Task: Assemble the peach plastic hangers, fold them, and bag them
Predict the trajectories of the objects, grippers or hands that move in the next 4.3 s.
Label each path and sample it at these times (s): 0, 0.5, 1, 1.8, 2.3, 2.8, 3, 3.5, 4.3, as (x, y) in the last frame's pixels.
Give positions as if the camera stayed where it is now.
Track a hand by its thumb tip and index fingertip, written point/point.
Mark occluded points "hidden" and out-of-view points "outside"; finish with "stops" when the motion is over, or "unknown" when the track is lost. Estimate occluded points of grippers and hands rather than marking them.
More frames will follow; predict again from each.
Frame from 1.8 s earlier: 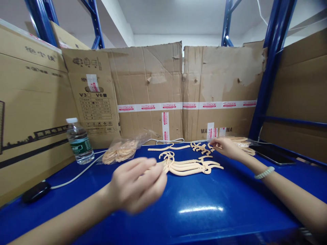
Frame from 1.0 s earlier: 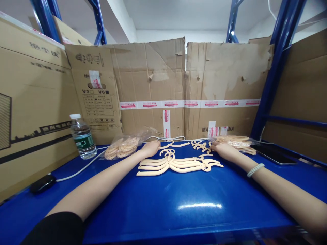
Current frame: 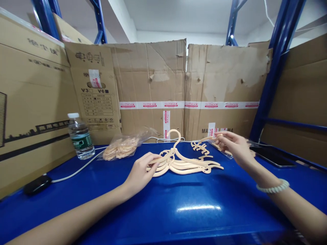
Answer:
peach plastic hanger body: (173, 150) (172, 152) (172, 155) (172, 158) (172, 157) (171, 152) (170, 151) (172, 159) (171, 160)
peach hanger end piece: (221, 135) (201, 143) (209, 147) (205, 151) (206, 149) (208, 147) (209, 146) (214, 152) (207, 160)
left hand: (159, 162)/(163, 161) (158, 164)/(161, 162) (156, 163)/(159, 163) (156, 164)/(159, 163) (156, 165)/(160, 164) (157, 166)/(161, 164) (158, 166)/(162, 162) (152, 168)/(155, 171) (151, 176)/(148, 179)
right hand: (217, 136)/(215, 135) (205, 150)/(207, 148) (203, 157)/(205, 155) (201, 158)/(204, 160) (200, 155)/(204, 156) (200, 153)/(205, 155) (200, 153)/(205, 155) (214, 151)/(213, 151) (214, 175)/(216, 171)

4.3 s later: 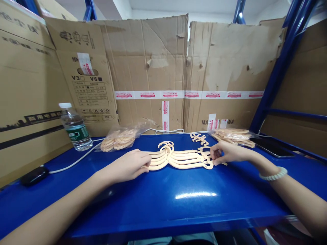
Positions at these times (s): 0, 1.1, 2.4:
left hand: (149, 167)/(146, 170) (157, 169)/(160, 153) (158, 168)/(159, 154)
right hand: (212, 166)/(215, 162) (215, 139)/(200, 134) (182, 139)/(182, 134)

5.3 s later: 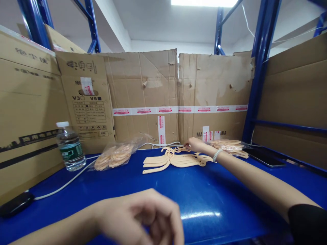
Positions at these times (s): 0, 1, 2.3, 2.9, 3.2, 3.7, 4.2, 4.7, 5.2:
peach plastic hanger: (170, 163) (170, 163) (169, 161) (175, 163) (177, 160) (179, 160) (177, 160) (176, 161) (176, 154)
peach hanger end piece: hidden (186, 139) (143, 156) (136, 161) (140, 161) (142, 162) (142, 162) (138, 163) (136, 163)
left hand: outside (179, 199)/(179, 206) (157, 158)/(152, 162) (147, 164)/(143, 164) (147, 165)/(143, 165) (149, 169)/(145, 169) (149, 171)/(144, 169) (145, 173)/(142, 167) (145, 166)/(142, 165)
right hand: (187, 146)/(185, 147) (186, 141)/(185, 142) (181, 164)/(181, 164) (186, 166)/(183, 166) (188, 162)/(187, 163) (187, 161)/(187, 162) (186, 163)/(186, 164) (186, 165)/(183, 166) (185, 164)/(181, 162)

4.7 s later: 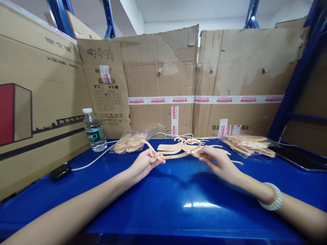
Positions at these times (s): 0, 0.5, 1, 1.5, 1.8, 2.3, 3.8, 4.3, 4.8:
peach plastic hanger: (191, 151) (192, 144) (189, 151) (186, 163) (188, 160) stops
peach hanger end piece: (152, 150) (149, 149) (150, 163) (146, 168) (147, 166) (147, 163) (152, 160) stops
left hand: (159, 159)/(156, 154) (159, 153)/(156, 152) (183, 201)/(192, 197) (182, 202)/(191, 189) (182, 198)/(187, 182) (180, 195)/(187, 180) (180, 197)/(188, 181) (178, 194)/(186, 183) (176, 189)/(184, 188)
right hand: (201, 157)/(197, 157) (200, 155)/(196, 153) (199, 159)/(196, 160) (201, 168)/(197, 170) (200, 163)/(199, 165) (210, 151)/(207, 151) (226, 163)/(225, 161) (221, 153)/(222, 152) (211, 145)/(209, 146)

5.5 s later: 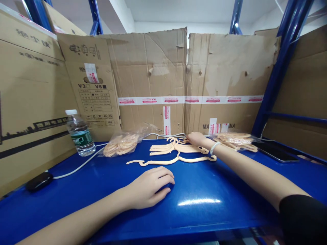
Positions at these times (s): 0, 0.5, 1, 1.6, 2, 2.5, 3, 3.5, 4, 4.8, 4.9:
peach plastic hanger: (174, 148) (174, 148) (174, 148) (175, 147) (175, 141) (186, 135) (187, 140) (186, 143) (180, 145) (179, 160) (180, 163)
peach hanger end piece: hidden (186, 135) (165, 162) (146, 149) (142, 145) (134, 141) (144, 145) (145, 147) (140, 151) (131, 176) (132, 175)
left hand: (169, 189)/(176, 188) (170, 186)/(177, 181) (172, 171)/(172, 169) (153, 150)/(151, 155) (150, 147)/(145, 150) (148, 144)/(144, 145) (152, 150)/(149, 150) (152, 153)/(148, 152) (147, 161)/(143, 155) (171, 196)/(184, 186) (170, 194)/(182, 183)
right hand: (188, 140)/(189, 141) (187, 135)/(187, 136) (167, 170)/(174, 169) (192, 148)/(190, 149) (192, 147)/(191, 148) (201, 145)/(197, 145) (201, 150)/(198, 150) (201, 151)/(198, 150) (198, 156)/(193, 155) (197, 166)/(200, 165) (198, 167)/(201, 167)

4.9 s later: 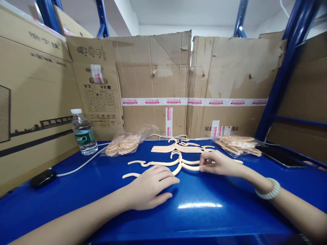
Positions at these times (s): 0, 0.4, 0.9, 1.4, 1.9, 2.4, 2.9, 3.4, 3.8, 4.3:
peach hanger end piece: (133, 175) (138, 169) (138, 169) (137, 169) (138, 169) (139, 165) stops
left hand: (172, 196)/(183, 185) (171, 192)/(180, 183) (172, 193)/(179, 185) (171, 193)/(179, 185) (170, 192)/(179, 185) (170, 190)/(176, 181) (168, 183)/(174, 173) (169, 185)/(171, 169) stops
right hand: (199, 170)/(203, 170) (201, 172)/(203, 171) (201, 171)/(202, 171) (201, 171)/(203, 171) (202, 171)/(203, 171) (201, 167)/(198, 164) (213, 160)/(208, 155) (211, 166)/(207, 163) stops

